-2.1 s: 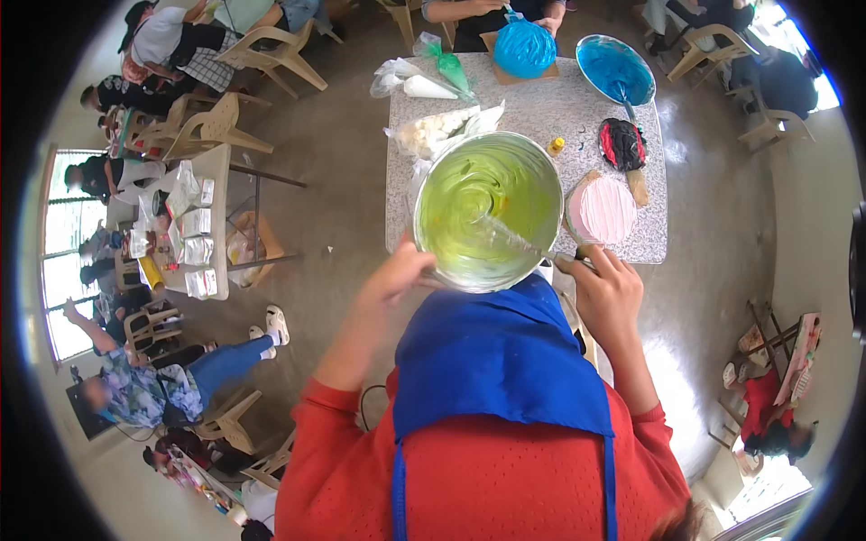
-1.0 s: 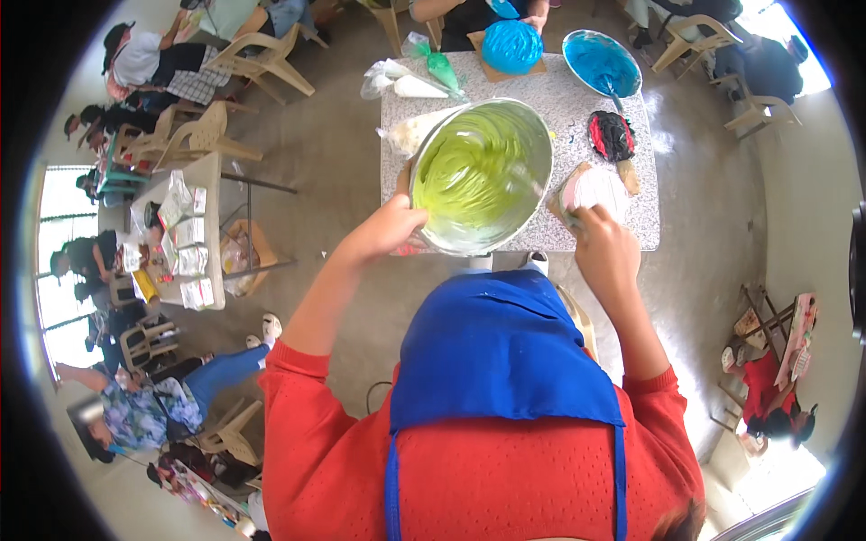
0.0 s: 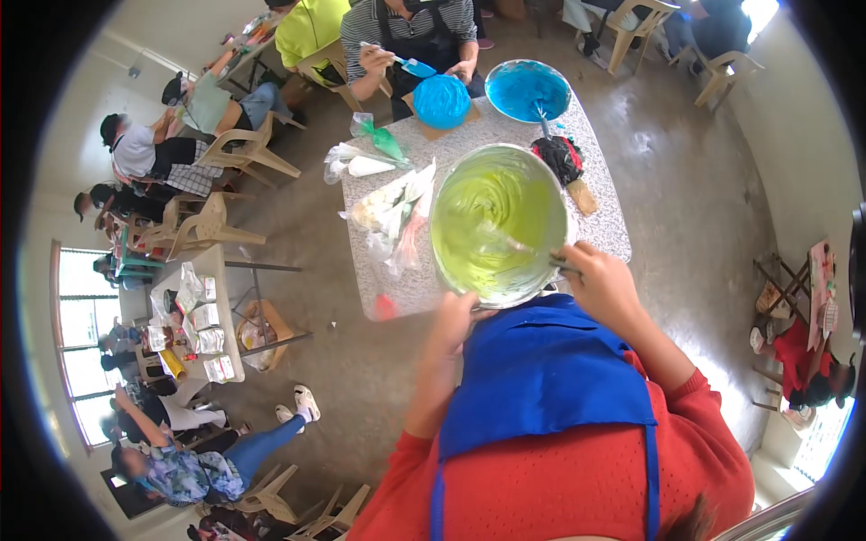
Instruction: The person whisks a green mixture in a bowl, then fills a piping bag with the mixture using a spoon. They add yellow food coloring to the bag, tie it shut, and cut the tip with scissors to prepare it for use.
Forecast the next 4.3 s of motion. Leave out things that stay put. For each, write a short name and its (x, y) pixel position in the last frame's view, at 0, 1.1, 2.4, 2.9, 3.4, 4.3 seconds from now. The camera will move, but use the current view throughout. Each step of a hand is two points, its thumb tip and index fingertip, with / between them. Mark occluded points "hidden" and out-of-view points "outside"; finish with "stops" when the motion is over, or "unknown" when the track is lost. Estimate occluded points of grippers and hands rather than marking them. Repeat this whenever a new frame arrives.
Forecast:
metal bowl of green mixture: (499, 226) (480, 250) (455, 233) (429, 237) (425, 243) (430, 262)
metal whisk: (521, 246) (502, 208) (486, 262) (453, 306) (402, 268) (382, 280)
left hand: (475, 295)/(476, 278) (432, 297)/(436, 284) (436, 296)/(433, 289) (423, 307)/(416, 288) (414, 315)/(406, 294) (392, 304)/(402, 298)
right hand: (575, 272)/(565, 257) (588, 205)/(562, 199) (528, 266)/(521, 254) (519, 306)/(509, 293) (485, 283)/(483, 267) (487, 258)/(471, 250)

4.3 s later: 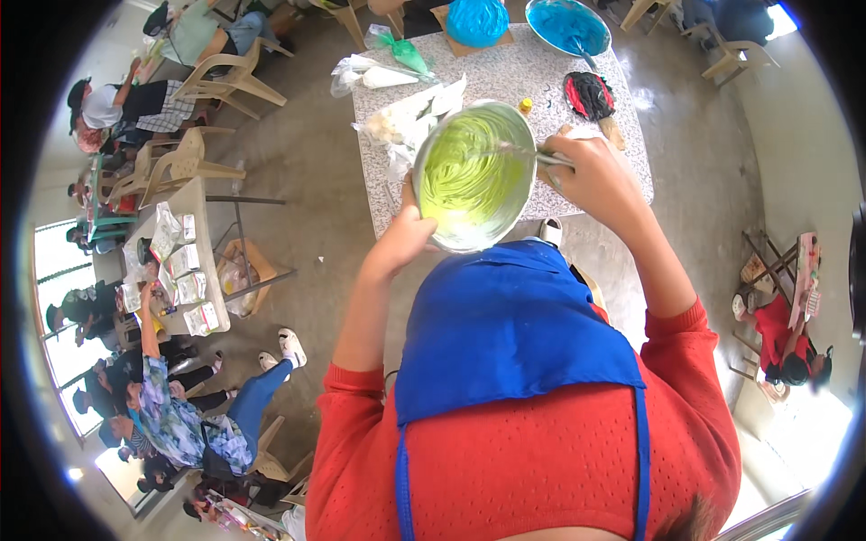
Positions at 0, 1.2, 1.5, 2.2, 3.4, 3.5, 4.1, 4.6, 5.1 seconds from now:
metal bowl of green mixture: (474, 176) (489, 208) (472, 187) (465, 184) stops
metal whisk: (525, 153) (479, 173) (457, 144) stops
clear plastic piping bag: hidden hidden hidden hidden hidden hidden (488, 258) (543, 231) (489, 176)
left hand: (435, 218)/(442, 213) (456, 245)/(466, 241) (443, 224)/(454, 219) (473, 261)/(479, 245) (479, 236)/(471, 228) (476, 235)/(470, 229) (469, 235)/(463, 228) (467, 240)/(463, 229) (457, 181)/(450, 170)
right hand: (567, 168)/(548, 158) (492, 140)/(482, 141) (490, 128)/(464, 118) (547, 287)/(522, 282) (477, 267)/(468, 258) (476, 264)/(464, 256) (512, 274)/(510, 261) (563, 231)/(557, 206) (508, 186)/(510, 173)

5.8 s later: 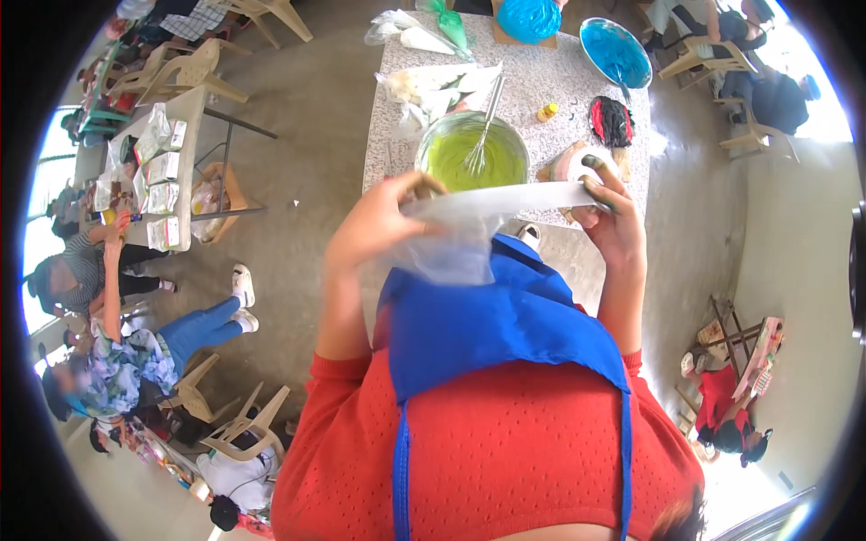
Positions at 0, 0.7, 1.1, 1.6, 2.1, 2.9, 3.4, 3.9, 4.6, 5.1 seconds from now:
clear plastic piping bag: (480, 223) (429, 185) (430, 237) (465, 205) (441, 195) (422, 162) (427, 148) (445, 153) (415, 161) (366, 175)
left hand: (445, 223)/(432, 205) (440, 205)/(417, 181) (410, 253)/(401, 241) (421, 214)/(419, 198) (383, 175)/(413, 163) (338, 163)/(367, 150) (423, 169)/(409, 113) (431, 175)/(420, 140) (406, 177)/(384, 131) (352, 187)/(337, 150)
right hand: (589, 181)/(579, 162) (448, 225)/(435, 190) (453, 226)/(443, 211) (500, 178)/(480, 171) (461, 184)/(442, 193) (476, 110)/(450, 126) (440, 172)/(435, 115) (462, 148)/(472, 118) (427, 177)/(440, 123) (405, 119)/(407, 96)

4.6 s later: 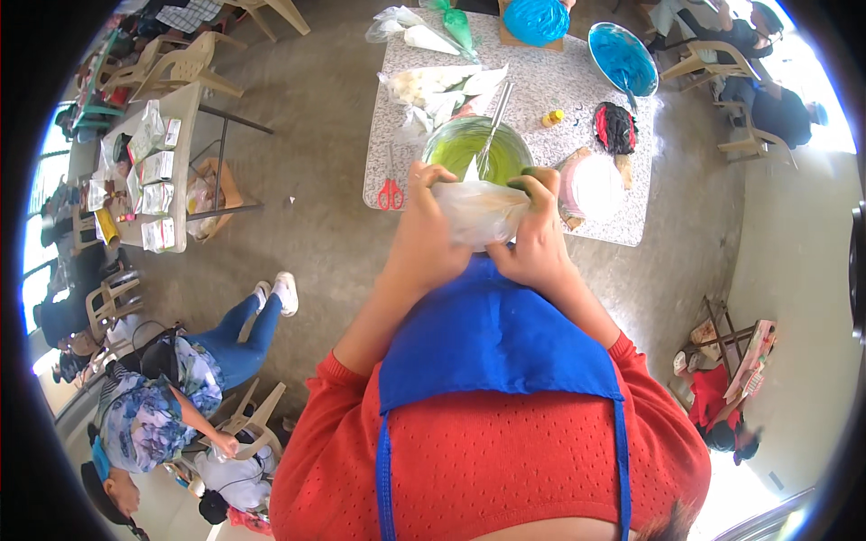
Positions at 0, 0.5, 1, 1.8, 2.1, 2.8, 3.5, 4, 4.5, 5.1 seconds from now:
clear plastic piping bag: (480, 211) (417, 210) (366, 243) (414, 187) (449, 188) (485, 222) (482, 214) (470, 220) (464, 230) (470, 220)
white-filled piping bag with green smudge: (482, 83) (482, 83) (480, 86) (573, 20) (623, 74) (612, 177) (628, 132) (579, 141) (544, 167) (540, 174)
left hand: (468, 224)/(447, 175) (402, 222)/(384, 179) (355, 256)/(341, 229) (392, 192)/(388, 173) (425, 175)/(429, 161) (483, 209)/(473, 181) (446, 235)/(474, 163) (464, 252)/(480, 209) (481, 255)/(482, 212) (493, 231)/(485, 200)
right hand: (491, 227)/(514, 176) (461, 150)/(462, 123) (469, 91)/(461, 89) outside (658, 33)/(641, 37) (742, 124)/(682, 177) (716, 81)/(682, 121) (661, 69)/(635, 130) (604, 78)/(590, 152) (597, 90)/(576, 169)

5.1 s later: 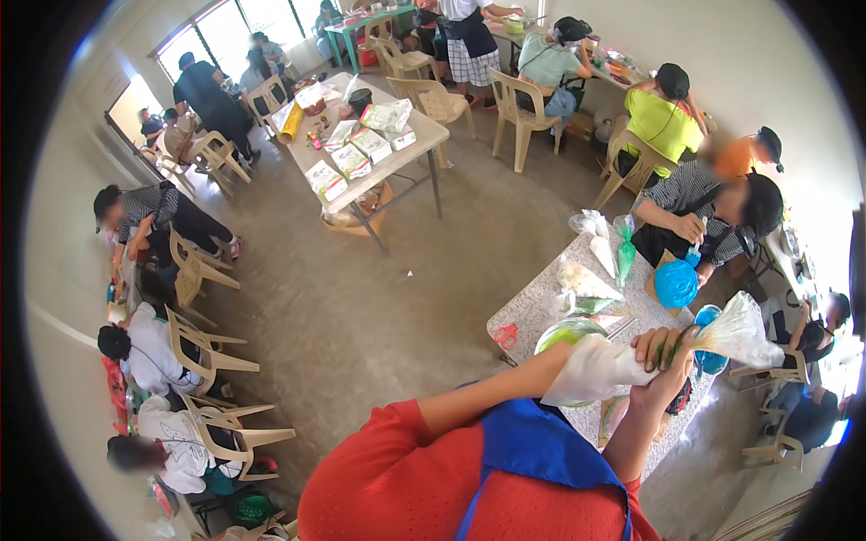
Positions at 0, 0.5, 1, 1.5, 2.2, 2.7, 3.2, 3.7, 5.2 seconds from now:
clear plastic piping bag: (586, 372) (583, 368) (572, 378) stops
white-filled piping bag with green smudge: (647, 361) (653, 371) (656, 407) (641, 402) stops
left hand: (595, 385)/(600, 367) (600, 390)/(607, 356) (586, 399)/(594, 372) (581, 399)/(596, 366) stops
right hand: (696, 327)/(668, 362) (718, 349)/(678, 377) (738, 437)/(679, 448) (710, 443)/(655, 448) (702, 445)/(648, 441) unknown

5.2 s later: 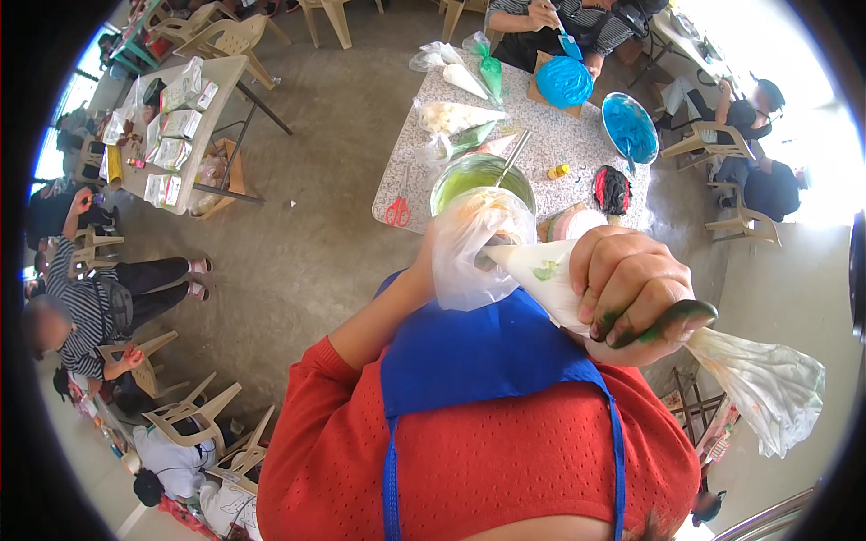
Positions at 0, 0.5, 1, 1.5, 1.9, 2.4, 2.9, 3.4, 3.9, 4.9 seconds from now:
clear plastic piping bag: (480, 249) (479, 232) (494, 102) (549, 90) (562, 90) (575, 86) (585, 70) (593, 70) (527, 196) (514, 234)
white-filled piping bag with green smudge: (568, 281) (575, 225) (581, 41) hidden hidden hidden hidden hidden (689, 204) (622, 295)
left hand: (501, 268)/(507, 225) (521, 248)/(511, 182) (525, 111)/(552, 124) (564, 91)/(611, 96) (590, 67)/(638, 82) (588, 24)/(653, 70) outside/(655, 52) (588, 24)/(637, 57) (572, 233)/(577, 180) (525, 259)/(543, 206)
right hand: (714, 342)/(615, 335) (713, 183)/(650, 247) outside outside outside outside outside unknown

